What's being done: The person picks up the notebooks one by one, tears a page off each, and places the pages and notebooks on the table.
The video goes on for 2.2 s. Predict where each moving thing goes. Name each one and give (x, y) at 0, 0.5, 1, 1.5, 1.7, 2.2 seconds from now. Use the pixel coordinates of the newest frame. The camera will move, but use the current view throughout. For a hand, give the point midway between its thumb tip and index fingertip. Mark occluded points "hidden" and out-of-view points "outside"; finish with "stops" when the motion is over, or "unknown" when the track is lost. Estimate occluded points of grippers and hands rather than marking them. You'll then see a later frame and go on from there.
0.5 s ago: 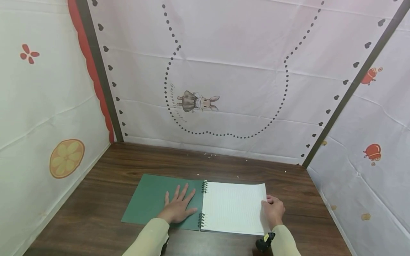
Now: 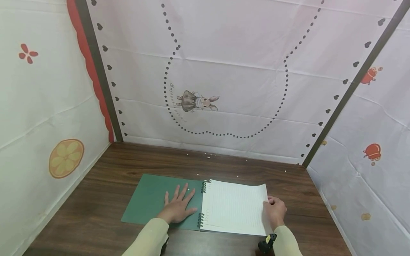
white lined notebook page: (236, 207) (237, 206) (241, 199) (232, 202) (227, 205) (214, 217)
right hand: (257, 202) (261, 197) (264, 198) (254, 201) (249, 202) (238, 208)

